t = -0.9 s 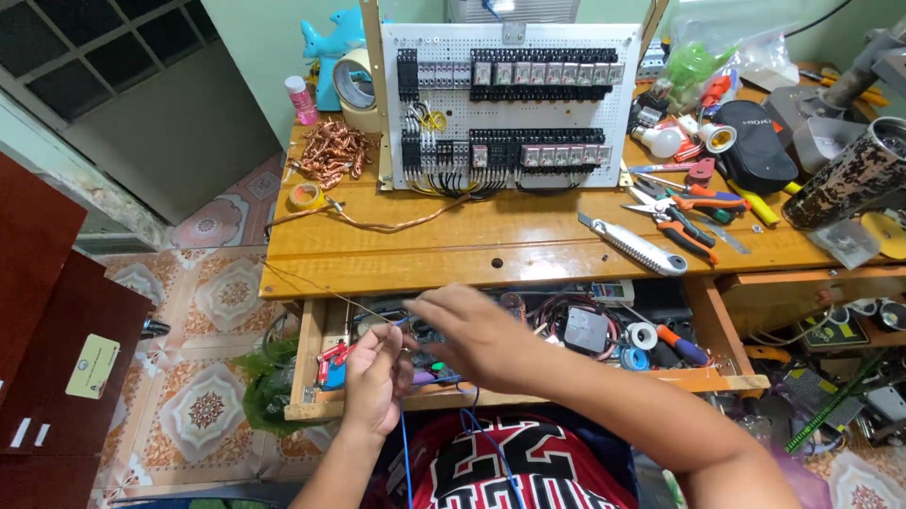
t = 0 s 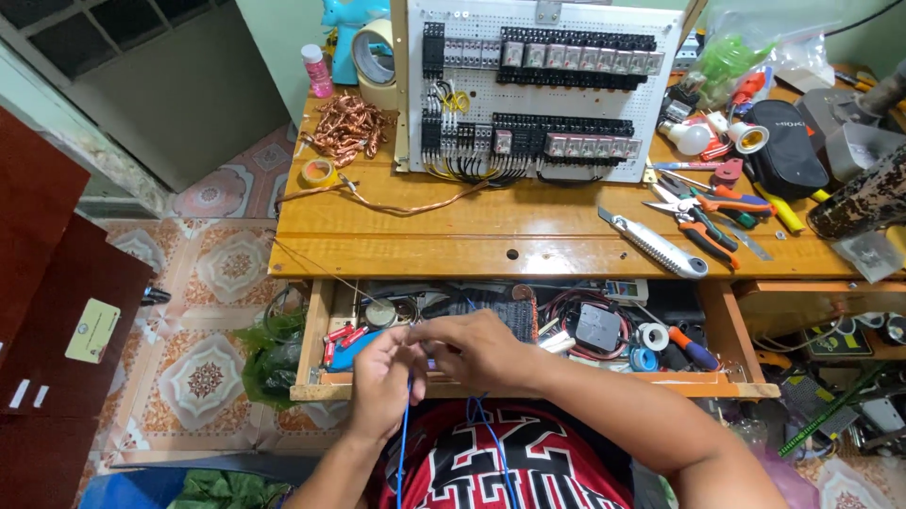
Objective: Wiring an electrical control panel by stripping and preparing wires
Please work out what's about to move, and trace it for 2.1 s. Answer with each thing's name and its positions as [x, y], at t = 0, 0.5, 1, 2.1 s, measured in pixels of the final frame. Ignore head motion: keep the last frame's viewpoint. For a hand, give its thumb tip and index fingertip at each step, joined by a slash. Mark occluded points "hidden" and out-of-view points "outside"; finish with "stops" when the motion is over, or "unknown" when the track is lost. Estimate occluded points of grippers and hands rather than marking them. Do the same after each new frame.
blue wire with stripped copper end: [408, 396] [428, 377] [407, 385] [372, 437]
left hand: [413, 339]/[425, 342] [421, 312]/[423, 314] [421, 320]/[413, 327] [395, 340]/[392, 337]
right hand: [443, 355]/[407, 343] [702, 373]/[690, 351] [469, 230]/[462, 215] [359, 341]/[333, 303]

